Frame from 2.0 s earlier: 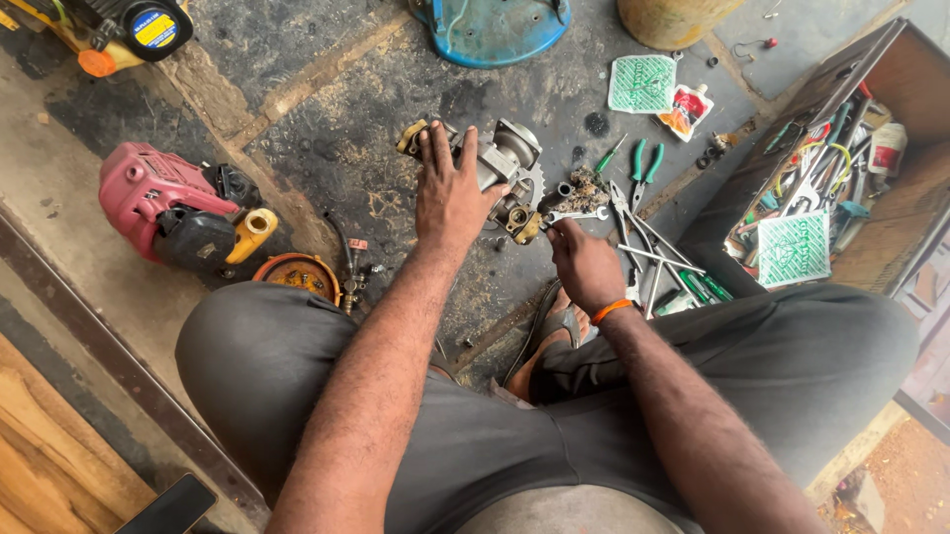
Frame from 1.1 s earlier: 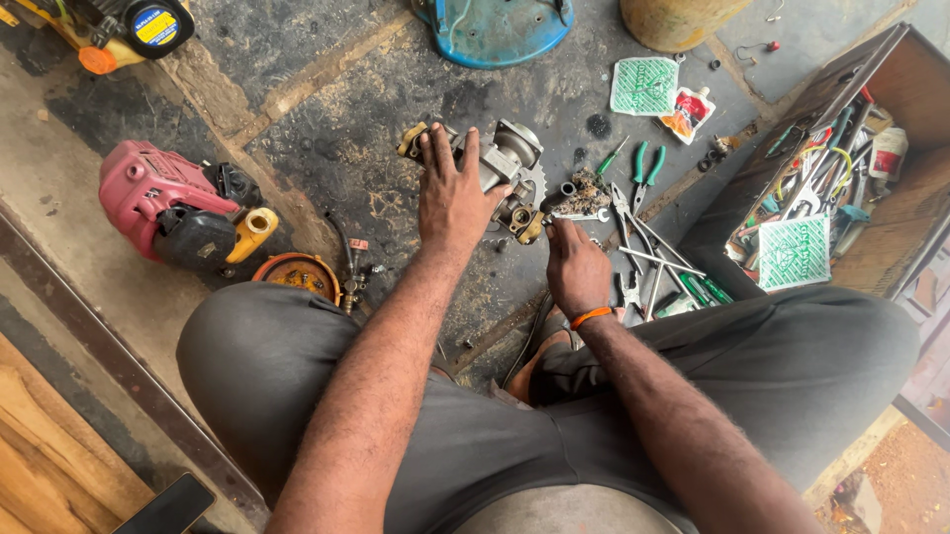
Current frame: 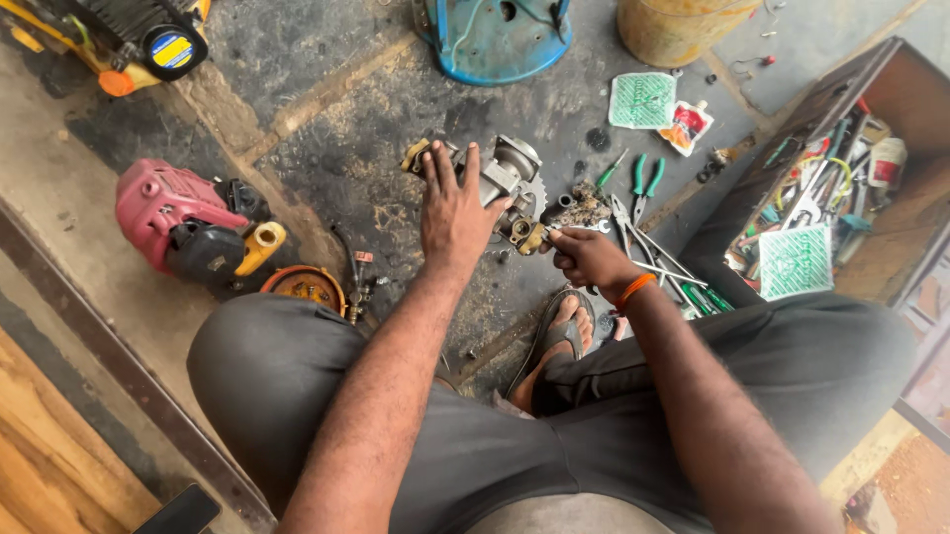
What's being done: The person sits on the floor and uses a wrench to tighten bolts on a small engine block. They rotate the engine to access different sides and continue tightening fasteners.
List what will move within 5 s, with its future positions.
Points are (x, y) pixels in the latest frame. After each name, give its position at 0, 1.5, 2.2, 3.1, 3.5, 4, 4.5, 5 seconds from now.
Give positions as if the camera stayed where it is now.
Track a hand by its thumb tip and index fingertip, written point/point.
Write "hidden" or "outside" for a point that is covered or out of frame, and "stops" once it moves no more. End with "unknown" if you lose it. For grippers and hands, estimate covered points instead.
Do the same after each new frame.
thin steel wrench: (561, 248) (554, 261) (559, 252) (568, 256) (564, 257) (566, 246) (583, 256) (563, 257)
right hand: (557, 236)/(549, 254) (544, 267)/(567, 231) (552, 250)/(571, 223) (556, 259)/(561, 263) (557, 256)/(565, 257) (559, 245)/(562, 260) (578, 251)/(568, 254) (551, 258)/(557, 258)

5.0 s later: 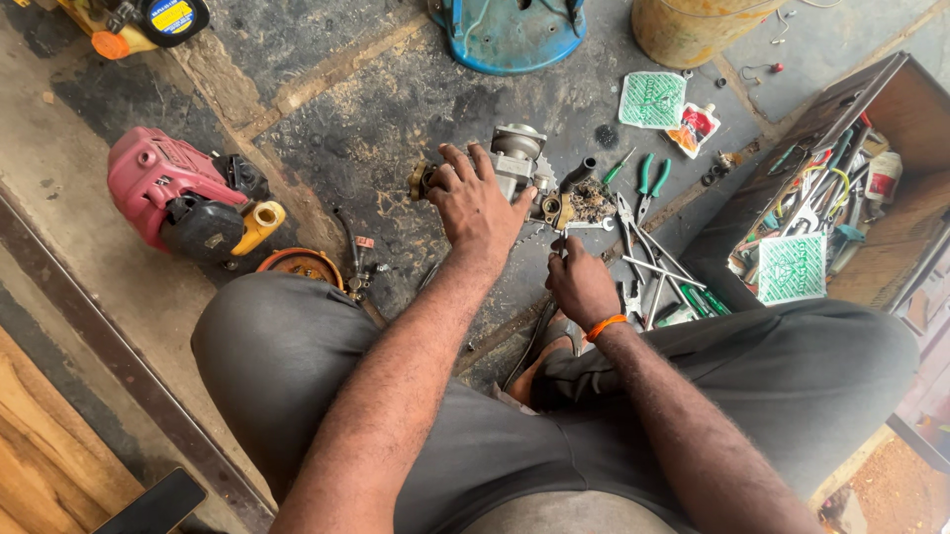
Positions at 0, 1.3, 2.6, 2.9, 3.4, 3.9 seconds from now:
right hand: (552, 253)/(558, 253) (560, 259)/(566, 269) (576, 222)/(545, 242) (571, 241)/(550, 254) stops

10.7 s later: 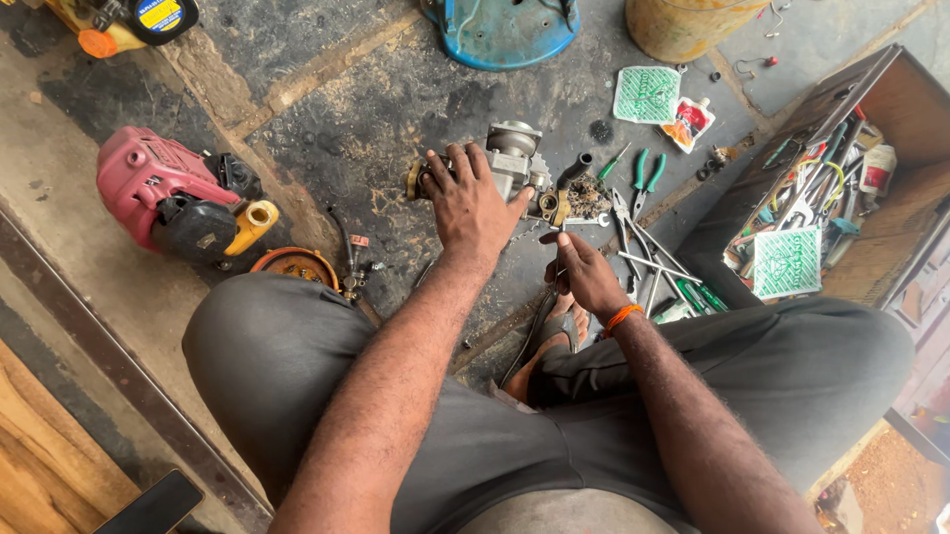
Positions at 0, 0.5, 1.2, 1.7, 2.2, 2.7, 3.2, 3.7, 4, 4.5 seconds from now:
left hand: (530, 197)/(466, 144) (532, 196)/(466, 144) (531, 194)/(467, 143) (533, 197)/(468, 144) (532, 196)/(468, 145) (534, 196)/(471, 148) (536, 199)/(472, 148) (550, 169)/(471, 124) (544, 167)/(474, 141) (536, 169)/(473, 144)
right hand: (562, 236)/(541, 244) (564, 229)/(543, 252) (573, 235)/(559, 255) (565, 234)/(548, 249) (562, 232)/(547, 252) (567, 231)/(551, 264) (569, 229)/(547, 256) (570, 240)/(549, 262) (563, 242)/(545, 258) (555, 246)/(547, 245)

